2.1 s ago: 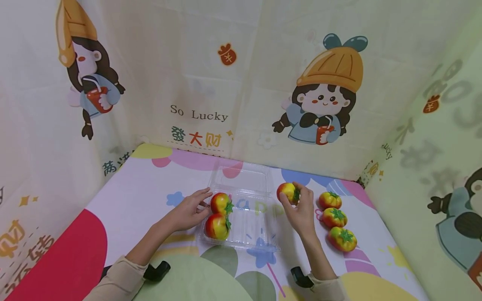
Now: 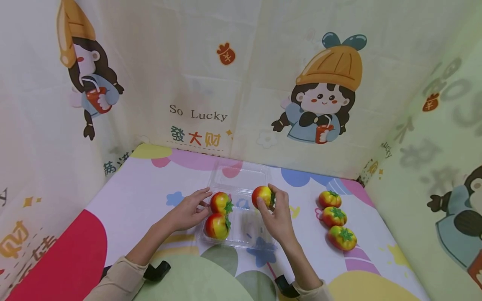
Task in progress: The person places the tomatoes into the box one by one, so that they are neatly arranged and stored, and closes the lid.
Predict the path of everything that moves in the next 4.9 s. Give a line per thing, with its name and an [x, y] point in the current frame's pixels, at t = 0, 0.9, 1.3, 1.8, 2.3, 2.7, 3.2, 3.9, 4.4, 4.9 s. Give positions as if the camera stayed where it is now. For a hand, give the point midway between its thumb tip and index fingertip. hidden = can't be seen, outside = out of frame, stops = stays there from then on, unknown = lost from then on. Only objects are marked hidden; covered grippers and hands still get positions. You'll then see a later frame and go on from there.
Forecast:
red and yellow tomato: [263, 197] [252, 202] [246, 203] [243, 207] stops
right hand: [263, 195] [251, 199] [246, 200] [241, 203] [241, 203] [241, 203] [243, 205] [242, 207] [247, 205] [258, 204]

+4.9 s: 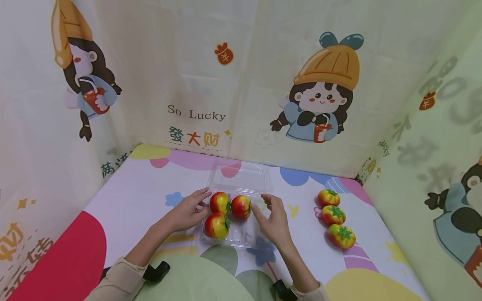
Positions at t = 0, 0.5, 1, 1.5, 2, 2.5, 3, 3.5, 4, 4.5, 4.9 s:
right hand: [257, 203] [272, 205] [282, 208] [292, 209] [299, 211] [307, 212] [315, 213] [325, 216] [335, 219] [339, 222] [340, 224]

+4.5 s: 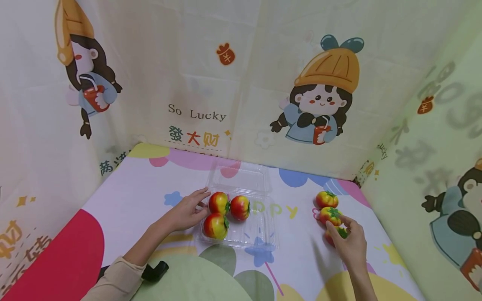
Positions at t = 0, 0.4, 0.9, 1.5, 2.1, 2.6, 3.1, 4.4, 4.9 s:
red and yellow tomato: [337, 236] [337, 236] [341, 236] [344, 237] [343, 236] [342, 230] [336, 224] [318, 216] [310, 215]
right hand: [338, 223] [338, 226] [341, 232] [346, 235] [346, 233] [343, 229] [337, 223] [318, 215] [310, 214]

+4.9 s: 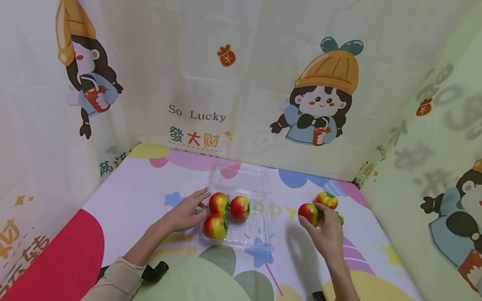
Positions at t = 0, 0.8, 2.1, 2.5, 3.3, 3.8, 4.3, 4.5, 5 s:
red and yellow tomato: [310, 215] [299, 213] [284, 211] [279, 211] [264, 215] [257, 219] [250, 222] [247, 223] [241, 226]
right hand: [310, 214] [301, 212] [285, 210] [279, 209] [264, 214] [255, 216] [247, 220] [244, 221] [239, 224]

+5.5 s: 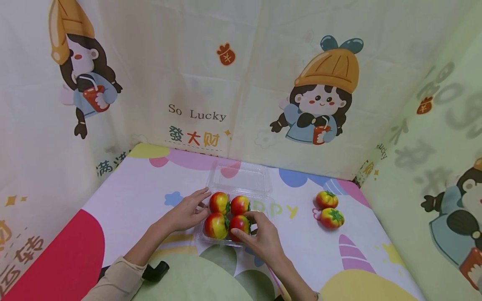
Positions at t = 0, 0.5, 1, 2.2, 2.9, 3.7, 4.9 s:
right hand: [237, 225] [240, 223] [248, 220] [269, 210] [285, 207] [301, 206] [320, 205]

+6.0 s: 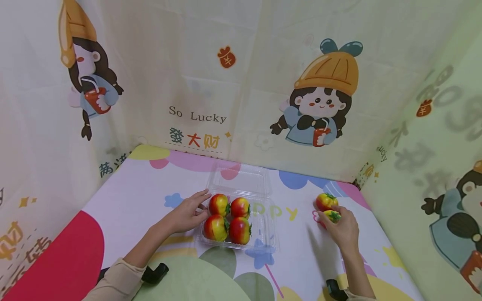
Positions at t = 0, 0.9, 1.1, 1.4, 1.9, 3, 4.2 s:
right hand: [328, 214] [327, 219] [328, 220] [331, 219] [337, 220] [337, 221] [331, 216]

